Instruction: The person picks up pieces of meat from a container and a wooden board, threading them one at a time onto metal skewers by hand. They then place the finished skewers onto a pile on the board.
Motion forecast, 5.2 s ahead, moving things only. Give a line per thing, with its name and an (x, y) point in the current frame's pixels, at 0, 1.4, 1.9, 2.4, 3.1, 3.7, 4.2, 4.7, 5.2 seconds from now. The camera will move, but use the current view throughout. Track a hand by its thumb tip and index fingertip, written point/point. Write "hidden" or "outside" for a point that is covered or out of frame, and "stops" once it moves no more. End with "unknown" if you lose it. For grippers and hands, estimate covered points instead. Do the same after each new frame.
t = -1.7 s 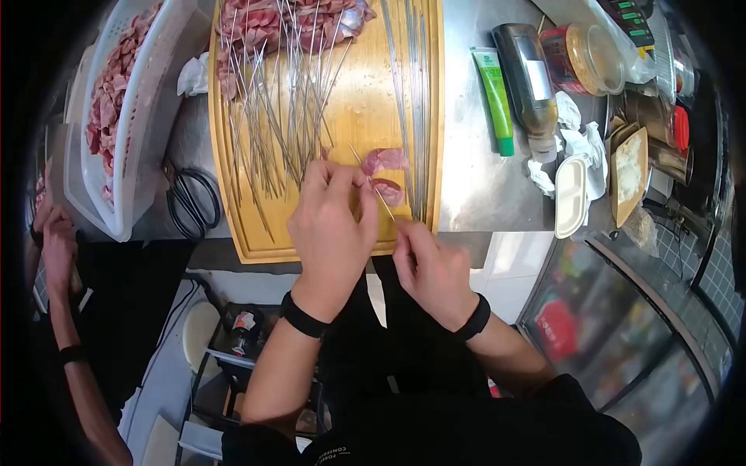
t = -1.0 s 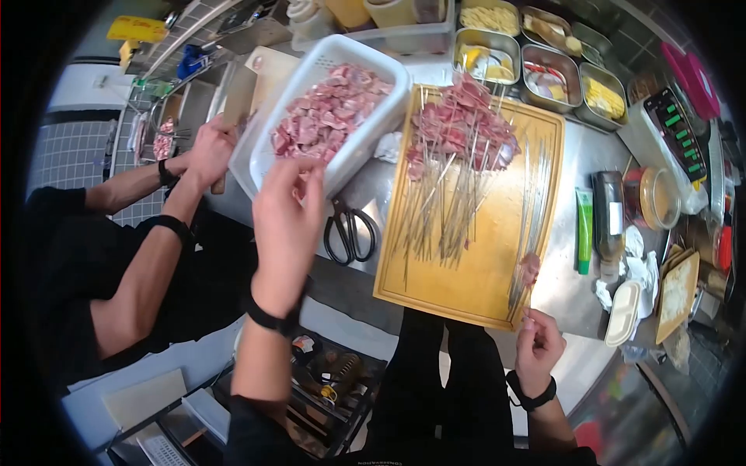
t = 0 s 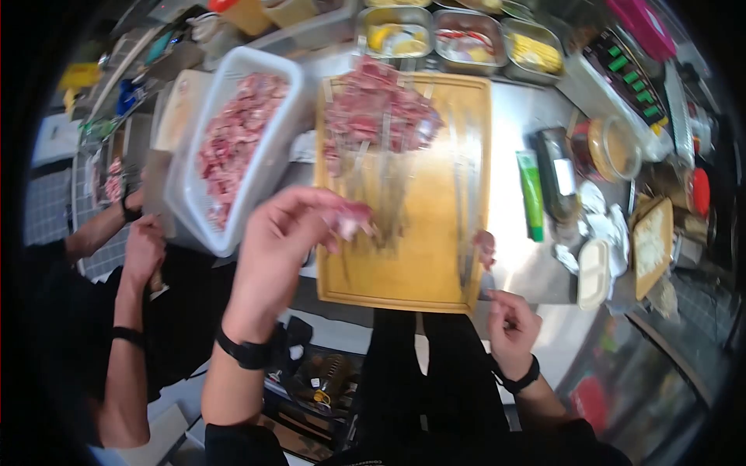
metal skewer with meat pieces: (487, 270) (493, 282) (492, 284) (489, 283) (444, 294) (435, 284) (461, 275) (421, 252) (419, 269)
red meat piece with white fat: (352, 219) (435, 259) (436, 250) (432, 251) (433, 250) (432, 243) (457, 245) (435, 219) (436, 217)
left hand: (332, 211)/(340, 200) (425, 263)/(426, 249) (438, 266)/(439, 261) (423, 261)/(422, 249) (416, 255)/(416, 248) (416, 256)/(416, 250) (386, 263)/(388, 258) (402, 257)/(413, 235) (420, 249)/(437, 222)
right hand: (490, 304)/(490, 293) (494, 311)/(494, 301) (493, 313)/(492, 303) (491, 313)/(491, 303) (456, 322)/(455, 314) (444, 312)/(444, 305) (464, 297)/(466, 288) (421, 277)/(425, 272) (458, 195)/(465, 197)

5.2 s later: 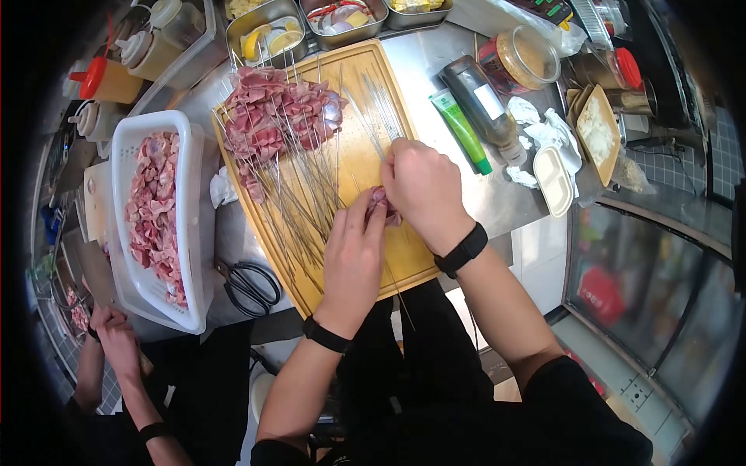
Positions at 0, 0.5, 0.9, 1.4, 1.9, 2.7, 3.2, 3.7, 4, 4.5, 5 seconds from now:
metal skewer with meat pieces: (385, 254) (384, 252) (391, 257) (404, 264) (404, 264) (402, 268) (405, 273) (409, 268) (409, 262) (406, 259) (403, 258)
thin metal skewer: (380, 151) (388, 165) (430, 239) (469, 292) (513, 350) (425, 271) (414, 255) (410, 256) (403, 258) (411, 250) (409, 252)
left hand: (376, 233)/(380, 200) (377, 233)/(383, 200) (399, 243)/(396, 218) (458, 302)/(465, 293) (491, 345)/(499, 337) (384, 234)/(385, 223) (394, 223)/(393, 214) (392, 218)/(396, 215) (397, 214)/(397, 207) (392, 202)/(388, 199) (390, 210)/(387, 205)
right hand: (389, 164)/(397, 163) (403, 157)/(407, 160) (431, 255)/(436, 250) (466, 288)/(459, 287) (466, 288)/(451, 286) (435, 286)/(430, 268) (426, 282)/(421, 267) (416, 278)/(411, 265) (412, 279)/(406, 269) (418, 267)/(414, 262) (418, 269)/(412, 264)

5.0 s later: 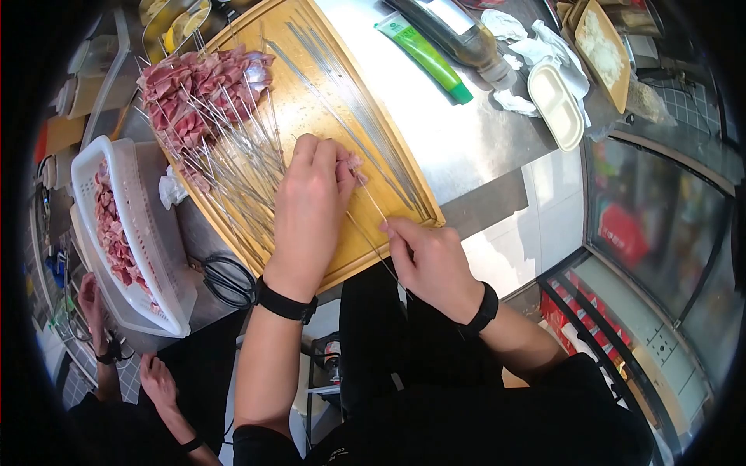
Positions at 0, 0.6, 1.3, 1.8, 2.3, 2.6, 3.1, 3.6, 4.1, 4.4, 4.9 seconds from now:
metal skewer with meat pieces: (357, 226) (351, 222) (350, 219) (338, 220) (338, 210) (333, 254) (303, 277) (167, 163) (170, 145) hidden hidden
thin metal skewer: (380, 213) (376, 210) (368, 198) (362, 199) (357, 201) (352, 243) (317, 271) (174, 154) (176, 136) hidden hidden
red meat piece with white fat: hidden (324, 150) (326, 144) (315, 155) (317, 153) (292, 195) (272, 227) (121, 135) hidden hidden hidden
left hand: (345, 166)/(339, 162) (315, 151)/(303, 152) (323, 155)/(319, 149) (310, 163)/(305, 153) (294, 273)/(291, 258) (274, 223)/(279, 191) (256, 213)/(286, 190) (163, 293)/(181, 247) (171, 341)/(181, 346) (132, 312)/(120, 299) (110, 288)/(103, 274)
right hand: (393, 232)/(386, 226) (387, 229)/(384, 224) (380, 219)/(375, 212) (358, 198)/(368, 182) (367, 244)/(383, 243) (381, 288)/(389, 289) (356, 312)/(351, 309) (193, 201)/(209, 204) (194, 183)/(208, 177) (302, 157)/(316, 157) (371, 145)/(377, 137)

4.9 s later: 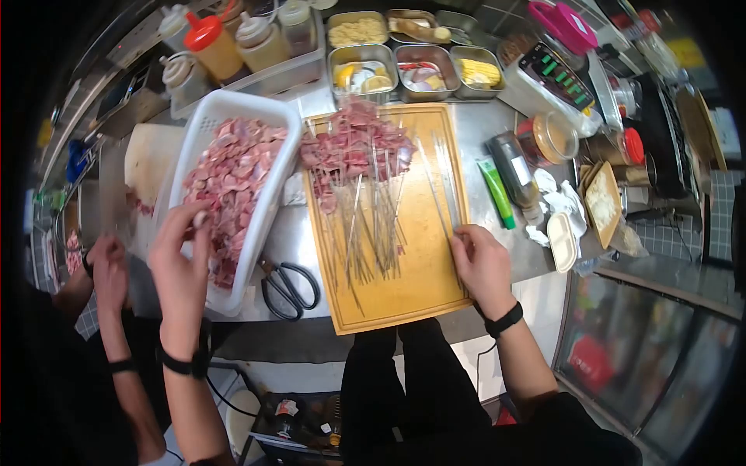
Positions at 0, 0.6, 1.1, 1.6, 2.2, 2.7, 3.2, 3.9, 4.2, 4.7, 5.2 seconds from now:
thin metal skewer: (448, 198) (447, 206) (471, 263) (457, 321) (451, 322) (442, 307) (440, 311) (450, 293) (452, 292) (460, 295) (470, 302)
pale pink meat piece: (202, 219) (375, 283) (435, 256) (442, 260) (441, 260) (437, 262) (438, 262) (446, 276) (448, 279) (458, 281) (469, 291)
small red meat piece: hidden hidden hidden hidden hidden hidden hidden hidden hidden (263, 205) (430, 260)
left hand: (205, 223)/(207, 206) (376, 282)/(372, 259) (429, 282)/(444, 258) (455, 288)/(456, 280) (422, 266)/(424, 258) (422, 264)/(421, 260) (423, 265)/(421, 263) (305, 254)/(302, 242) (226, 197)/(233, 178) (255, 197)/(266, 187) (432, 265)/(430, 249)
right hand: (460, 236)/(463, 233) (453, 233)/(459, 234) (478, 281)/(481, 283) (455, 342)/(461, 337) (449, 338)/(449, 314) (446, 340)/(445, 318) (446, 338)/(441, 318) (449, 311)/(441, 294) (457, 308)/(450, 291) (460, 312)/(454, 297) (468, 319)/(465, 303)

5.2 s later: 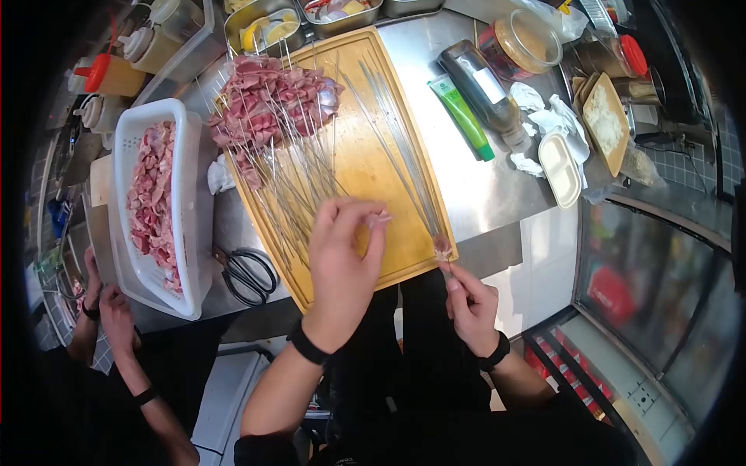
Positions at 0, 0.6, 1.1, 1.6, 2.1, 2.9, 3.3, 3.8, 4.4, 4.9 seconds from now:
thin metal skewer: (444, 261) (451, 252) (414, 269) (413, 267) (411, 267) (412, 269) (413, 266) (410, 254) (415, 244) (414, 239)
pale pink meat piece: (442, 247) (452, 240) (411, 256) (411, 256) (410, 256) (411, 256) (411, 254) (409, 247) (414, 236) (412, 231)
small red meat piece: (378, 219) (386, 207) (383, 209) (386, 208) (391, 206) (392, 203) (392, 199) (383, 186) (382, 181) (380, 181)
left hand: (381, 225)/(375, 206) (372, 219)/(373, 198) (366, 220)/(362, 216) (369, 218)/(370, 212) (376, 215)/(377, 209) (375, 212)/(374, 206) (378, 211)/(375, 206) (374, 209)/(372, 203) (369, 199)/(374, 182) (371, 196)/(374, 181)
right hand: (446, 281)/(440, 262) (457, 272)/(455, 252) (426, 296)/(418, 272) (427, 296)/(418, 271) (421, 296)/(417, 271) (420, 297)/(417, 270) (423, 291)/(416, 269) (421, 281)/(413, 255) (428, 269)/(418, 241) (426, 266)/(415, 236)

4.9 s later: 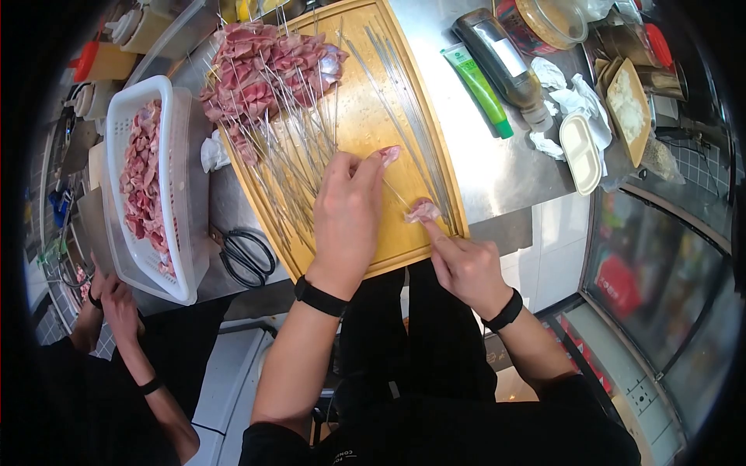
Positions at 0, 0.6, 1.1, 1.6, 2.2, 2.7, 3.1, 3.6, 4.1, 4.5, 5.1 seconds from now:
thin metal skewer: (423, 219) (405, 201) (412, 249) (410, 228) hidden hidden (493, 229) (471, 213) (466, 229) (466, 233) (483, 234)
pale pink meat piece: (422, 211) (404, 192) (400, 201) (396, 212) hidden hidden (486, 214) (465, 196) (457, 214) (460, 218) (478, 222)
small red meat piece: (387, 155) (385, 160) (393, 176) (401, 193) hidden hidden (480, 197) (461, 185) (454, 201) (455, 209) (476, 209)
dark pink meat piece: hidden hidden hidden hidden hidden hidden hidden hidden (137, 202) (207, 206) (385, 163)
left hand: (378, 172)/(381, 156) (377, 177)/(384, 159) (382, 167)/(398, 155) (251, 201)/(265, 180) (144, 219)/(146, 185) (143, 216)/(137, 185) (144, 204)/(148, 184) (145, 208)/(138, 201) (139, 209)/(135, 192) (188, 224)/(189, 208) (370, 217)/(361, 188)
right hand: (435, 249)/(425, 217) (418, 232)/(407, 198) (419, 257)/(417, 250) (414, 239)/(408, 241) unknown

